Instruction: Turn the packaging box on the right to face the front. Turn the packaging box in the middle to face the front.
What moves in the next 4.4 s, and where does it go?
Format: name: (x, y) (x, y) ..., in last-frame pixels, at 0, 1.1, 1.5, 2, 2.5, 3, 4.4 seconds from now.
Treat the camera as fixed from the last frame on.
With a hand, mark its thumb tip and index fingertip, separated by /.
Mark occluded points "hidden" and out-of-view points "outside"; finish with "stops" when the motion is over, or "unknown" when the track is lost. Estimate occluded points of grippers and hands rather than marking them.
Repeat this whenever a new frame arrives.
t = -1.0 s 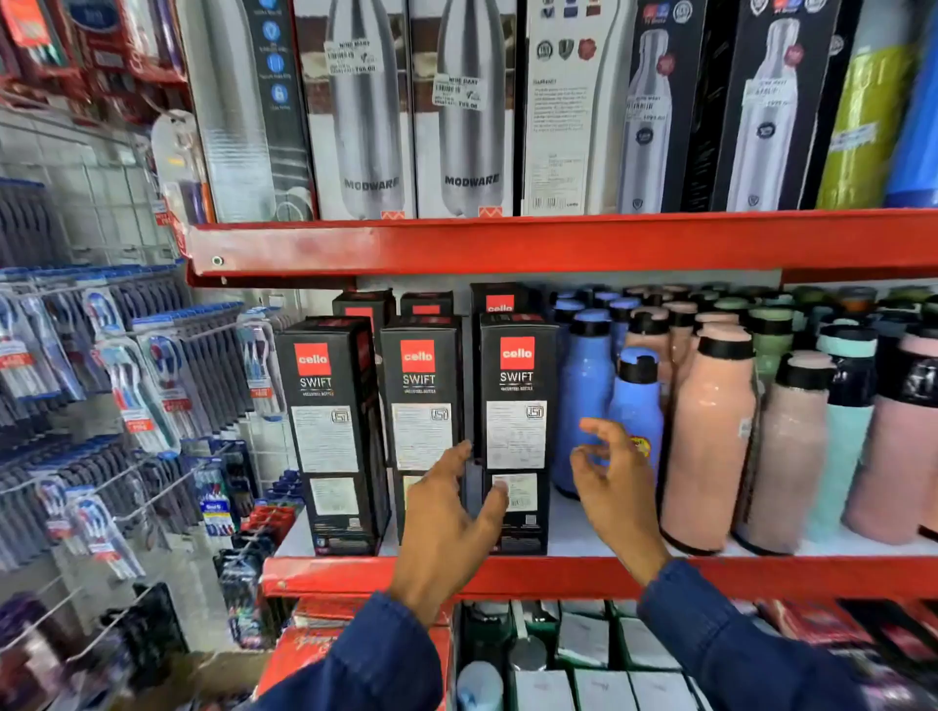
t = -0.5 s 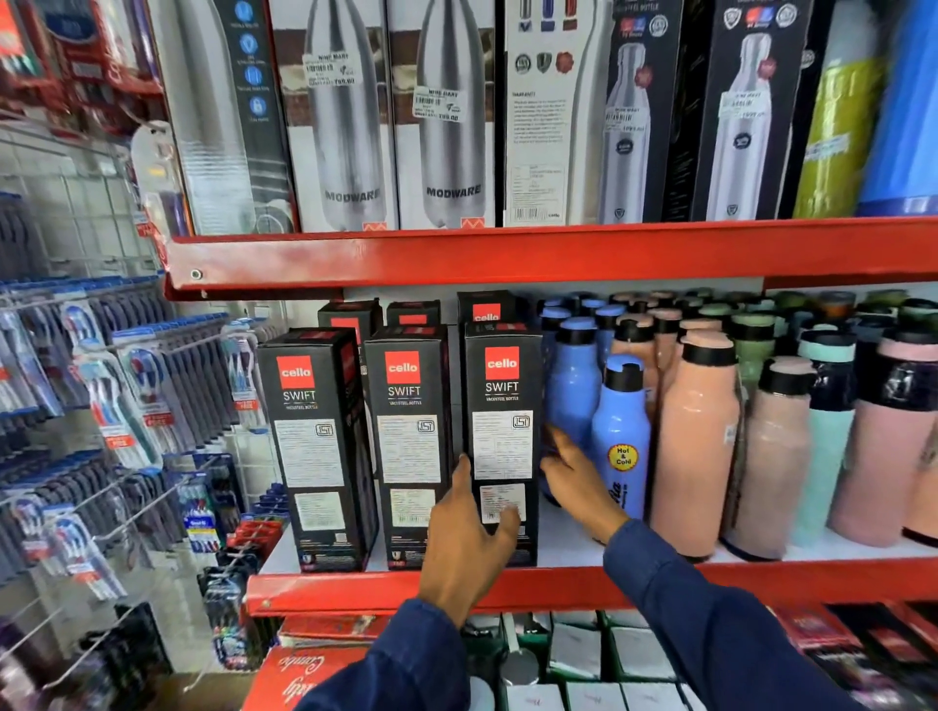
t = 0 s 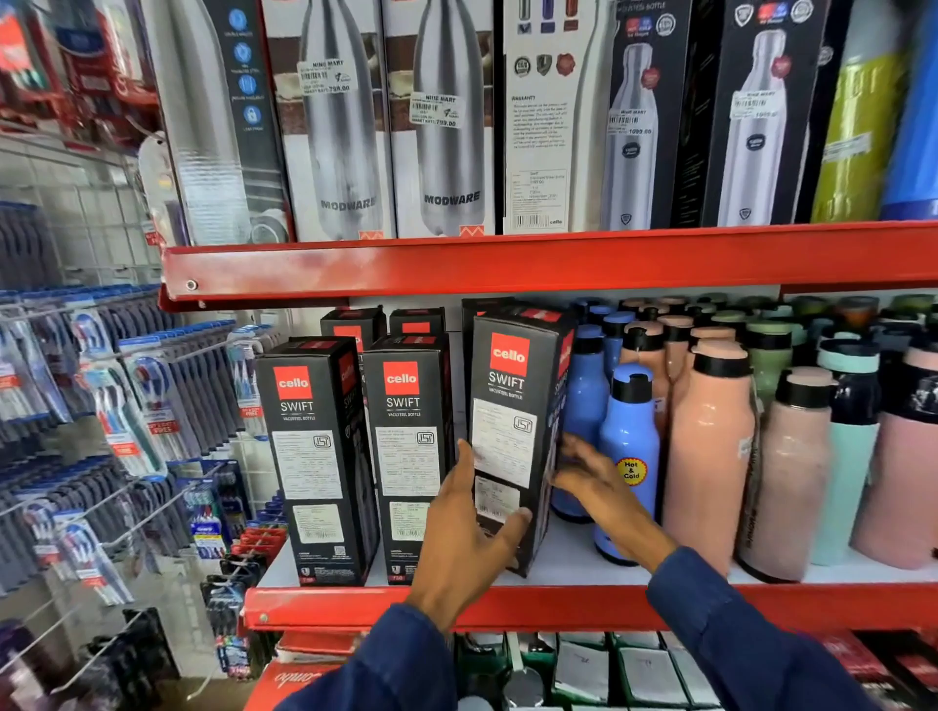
black Cello Swift bottle box: (514, 437) (512, 459) (504, 457) stops
black Cello Swift bottle box: (409, 457) (409, 457) (409, 457) (396, 458) (382, 444) (370, 455) (419, 460)
left hand: (532, 508)/(467, 430) (490, 499)/(475, 449) (433, 517)/(428, 492) (391, 485)/(372, 440) (405, 498)/(352, 431) (360, 510)/(325, 424) (288, 485)/(290, 480)
right hand: (544, 481)/(539, 438) (534, 500)/(542, 465) (539, 507)/(531, 478) (426, 496)/(453, 446) (435, 482)/(427, 445) (410, 488)/(428, 432) (380, 493)/(369, 463)

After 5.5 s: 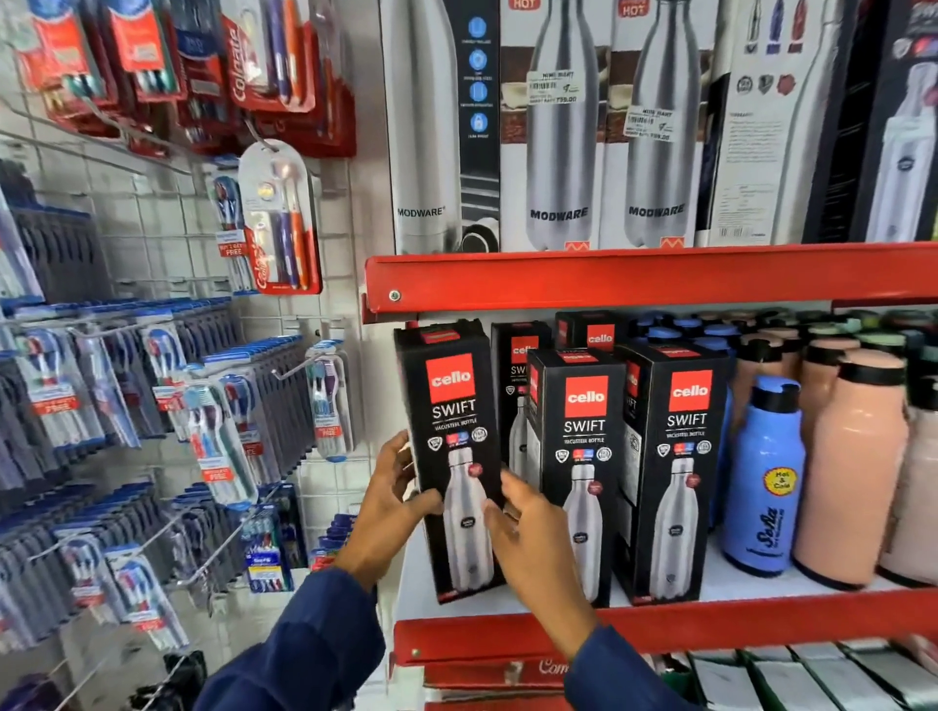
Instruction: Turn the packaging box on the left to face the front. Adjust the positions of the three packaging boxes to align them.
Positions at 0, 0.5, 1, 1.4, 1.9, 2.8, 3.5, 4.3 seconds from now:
black Cello Swift bottle box: (456, 462) (469, 482) stops
left hand: (441, 511)/(425, 436) (440, 528)/(434, 458) (457, 576)/(442, 548) (453, 586)/(440, 561) (450, 592)/(428, 565) (583, 584)/(534, 532) (579, 590)/(528, 542) (677, 596)/(637, 543)
right hand: (485, 500)/(490, 460) (501, 520)/(508, 484) (508, 572)/(506, 543) (508, 588)/(503, 560) (517, 608)/(512, 570) (620, 600)/(628, 553) (619, 613)/(616, 565) (709, 596)/(718, 540)

